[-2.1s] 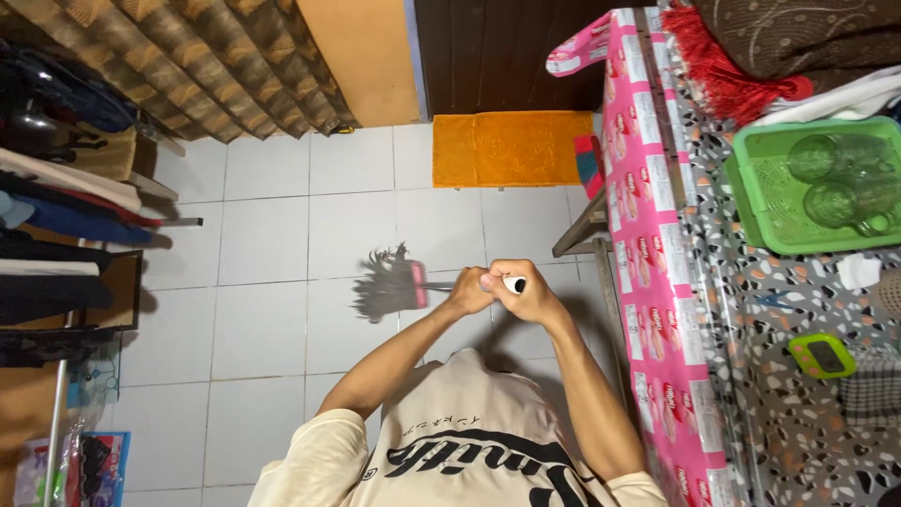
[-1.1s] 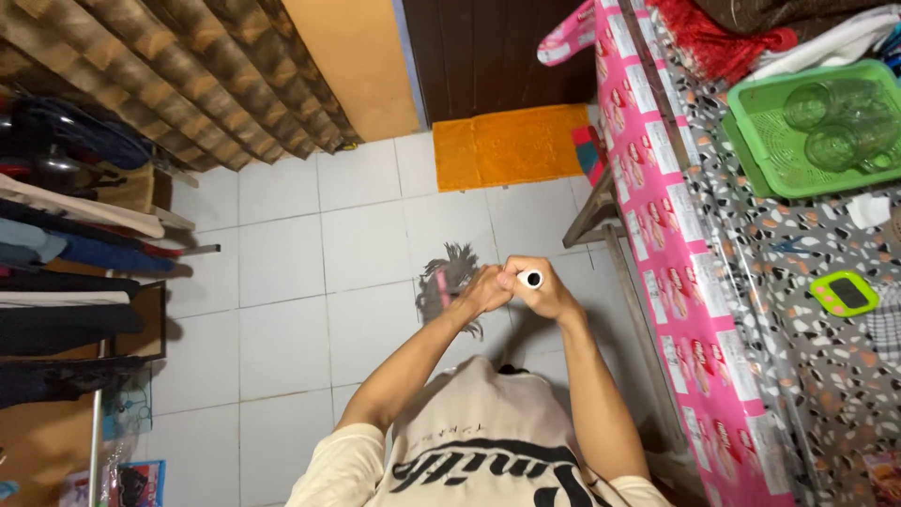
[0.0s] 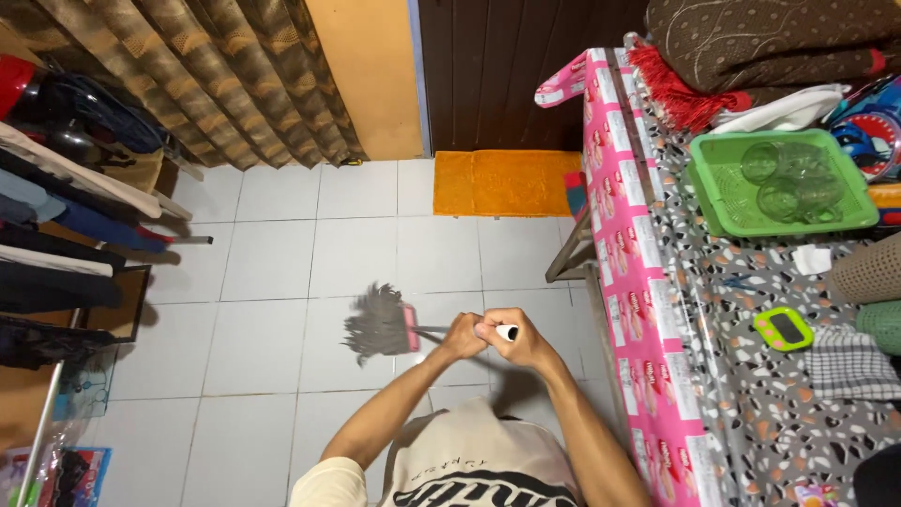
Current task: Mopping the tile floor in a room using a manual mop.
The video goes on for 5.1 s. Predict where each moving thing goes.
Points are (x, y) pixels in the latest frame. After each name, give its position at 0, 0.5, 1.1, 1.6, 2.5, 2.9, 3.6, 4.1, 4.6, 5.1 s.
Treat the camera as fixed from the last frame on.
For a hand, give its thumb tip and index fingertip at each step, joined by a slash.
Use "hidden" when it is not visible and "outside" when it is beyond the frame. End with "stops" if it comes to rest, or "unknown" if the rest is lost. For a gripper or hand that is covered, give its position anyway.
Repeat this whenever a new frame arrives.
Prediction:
gray string mop with pink clamp: (396, 325) (518, 337) (472, 361) (342, 401) (538, 415) (501, 424) (333, 485) (477, 505) outside outside
left hand: (492, 333)/(487, 333) (590, 338)/(583, 336) (544, 380)/(541, 372) (440, 410)/(435, 407) (607, 413)/(596, 416) (558, 433)/(552, 431) (434, 469)/(431, 460) (554, 465)/(551, 457) (563, 504)/(549, 505) outside
right hand: (479, 330)/(490, 338) (575, 327)/(585, 338) (551, 377)/(557, 389) (443, 420)/(450, 430) (598, 431)/(604, 439) (562, 452)/(573, 462) (417, 506)/outside outside outside outside

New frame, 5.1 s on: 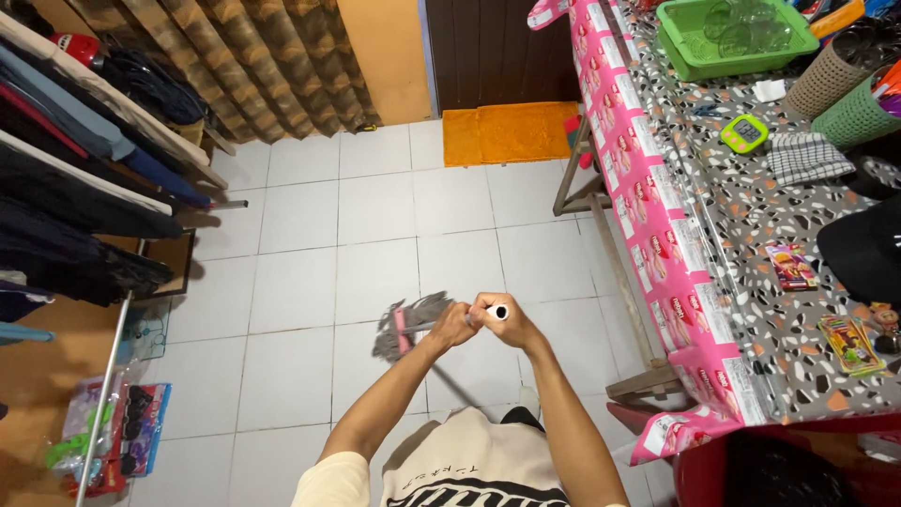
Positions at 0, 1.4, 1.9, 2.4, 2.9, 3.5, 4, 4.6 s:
gray string mop with pink clamp: (411, 325) (481, 376) (412, 404) (283, 455) (303, 488) (430, 474) (353, 473) (188, 498)
left hand: (479, 319)/(473, 318) (558, 360)/(552, 358) (481, 395)/(478, 395) (389, 435)/(392, 435) (422, 456)/(427, 451) (523, 446)/(523, 433) (444, 454)/(442, 456) (315, 480)/(316, 479)
right hand: (470, 310)/(478, 322) (538, 368)/(560, 380) (463, 413)/(478, 424) (370, 452)/(385, 462) (396, 475)/(416, 488) (480, 481)/(494, 488) (412, 474)/(425, 481) (284, 497)/outside

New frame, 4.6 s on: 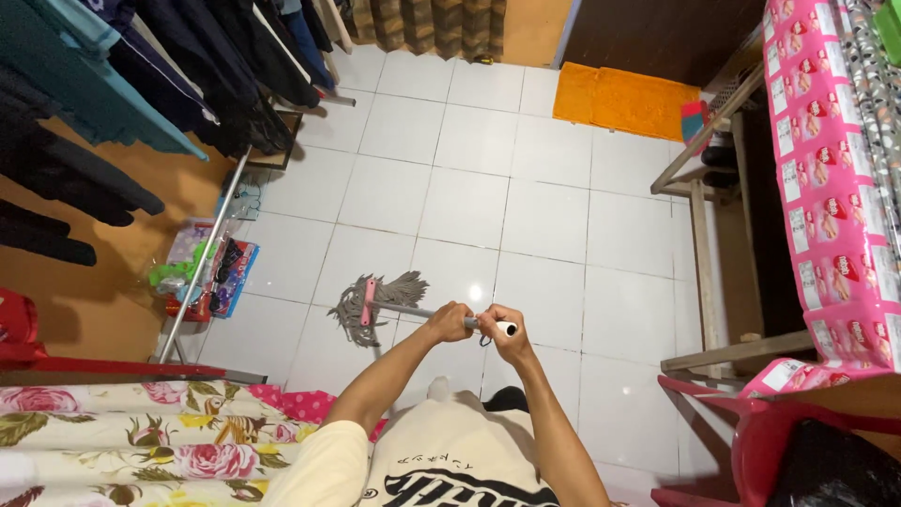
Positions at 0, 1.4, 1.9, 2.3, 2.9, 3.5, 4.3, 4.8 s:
gray string mop with pink clamp: (377, 303) (491, 330) (341, 302) (318, 296) (445, 338) (391, 304) (254, 272) (338, 305)
left hand: (469, 328)/(466, 329) (536, 351)/(538, 345) (414, 322)/(419, 319) (408, 314)/(409, 313) (513, 358)/(510, 355) (448, 336)/(450, 327) (344, 295)/(348, 295) (430, 321)/(432, 319)
right hand: (481, 317)/(486, 333) (511, 330)/(522, 350) (402, 302)/(409, 319) (399, 295)/(405, 314) (468, 336)/(481, 352) (388, 307)/(398, 322) (312, 272)/(324, 292) (367, 294)/(382, 311)

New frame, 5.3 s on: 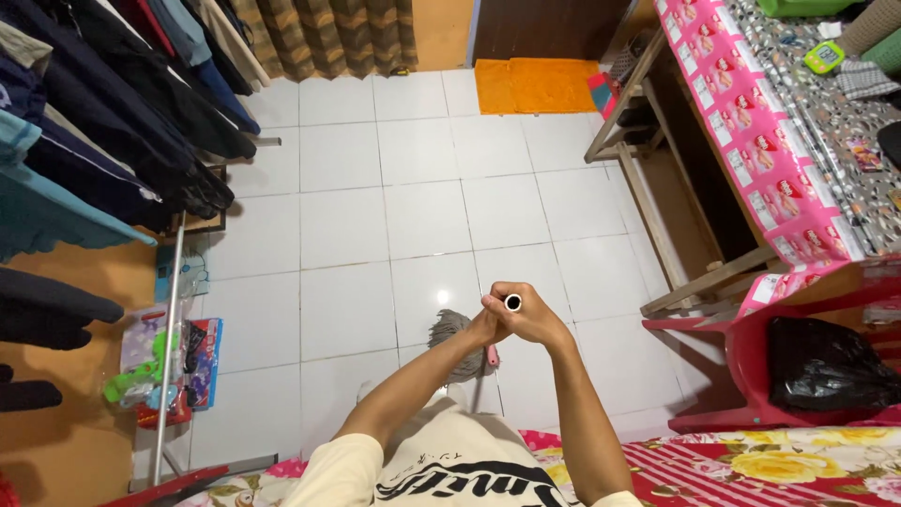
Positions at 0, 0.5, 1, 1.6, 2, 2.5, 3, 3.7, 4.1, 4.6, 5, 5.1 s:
gray string mop with pink clamp: (453, 331) (369, 305) (240, 302) (302, 311) (388, 304) (334, 293) (231, 291) (347, 288) (424, 281) (371, 241) (263, 227) (243, 224)
left hand: (519, 317)/(517, 313) (432, 301)/(429, 300) (343, 299)/(351, 298) (404, 305)/(409, 301) (461, 310)/(457, 308) (406, 301)/(405, 300) (334, 292)/(341, 291) (437, 286)/(437, 280) (481, 279)/(479, 276) (429, 252)/(432, 248) (348, 238)/(359, 237) (333, 238)/(346, 237)
right hand: (483, 297)/(495, 314) (392, 278)/(409, 294) (323, 270)/(334, 286) (362, 290)/(379, 303) (393, 289)/(406, 300) (354, 287)/(369, 298) (308, 267)/(321, 285) (387, 257)/(403, 270) (429, 241)/(444, 256) (395, 209)/(408, 227) (328, 197)/(338, 214) (316, 196)/(328, 214)

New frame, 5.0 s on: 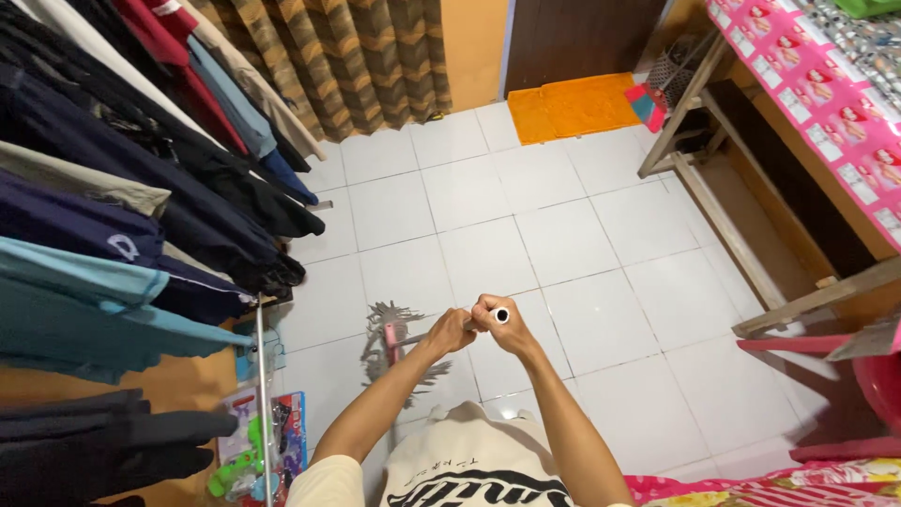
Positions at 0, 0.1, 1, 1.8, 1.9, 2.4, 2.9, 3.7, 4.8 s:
gray string mop with pink clamp: (394, 341) (372, 341) (472, 339) (435, 320) (412, 322) (334, 317) (402, 318) (538, 327) (352, 267)
left hand: (471, 332)/(481, 329) (455, 333)/(468, 330) (551, 321)/(550, 314) (492, 318)/(491, 314) (472, 321)/(472, 320) (422, 320)/(427, 316) (491, 309)/(499, 308) (569, 295)/(566, 300) (433, 282)/(441, 279)
right hand: (473, 309)/(482, 324) (457, 307)/(467, 322) (526, 305)/(542, 317) (465, 306)/(482, 320) (448, 308)/(462, 321) (413, 300)/(425, 314) (487, 285)/(505, 300) (552, 270)/(564, 283) (428, 255)/(438, 271)

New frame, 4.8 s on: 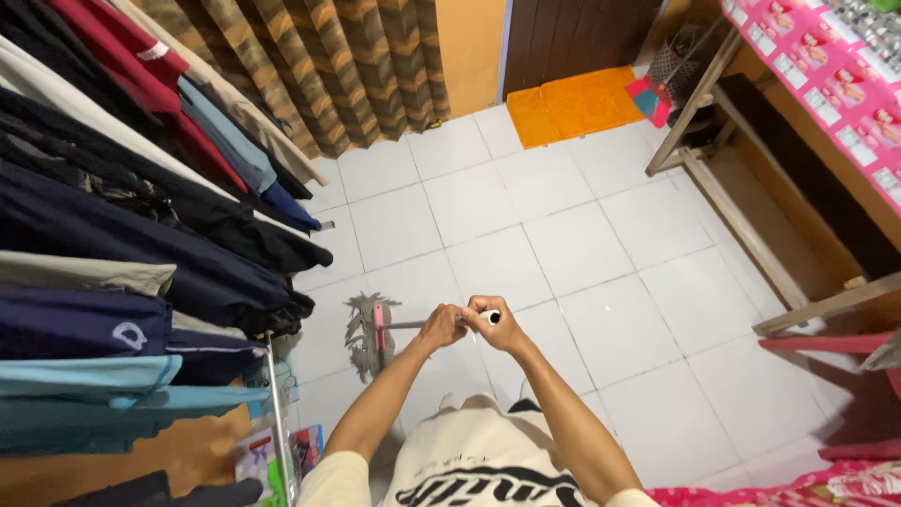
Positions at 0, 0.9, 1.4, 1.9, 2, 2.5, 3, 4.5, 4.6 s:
gray string mop with pink clamp: (379, 325) (545, 299) (506, 283) (392, 290) (377, 290) (406, 296) (496, 274) (425, 275) (450, 265)
left hand: (462, 328)/(471, 325) (595, 313)/(590, 311) (546, 291)/(548, 287) (460, 284)/(469, 283) (451, 284)/(461, 286) (488, 276)/(498, 273) (547, 284)/(539, 287) (507, 261)/(515, 261) (532, 249)/(530, 253)
right hand: (462, 314)/(474, 330) (573, 290)/(585, 299) (540, 262)/(550, 275) (457, 257)/(467, 272) (448, 256)/(458, 271) (475, 243)/(494, 260) (504, 255)/(518, 270) (499, 223)/(516, 238) (515, 222)/(533, 236)

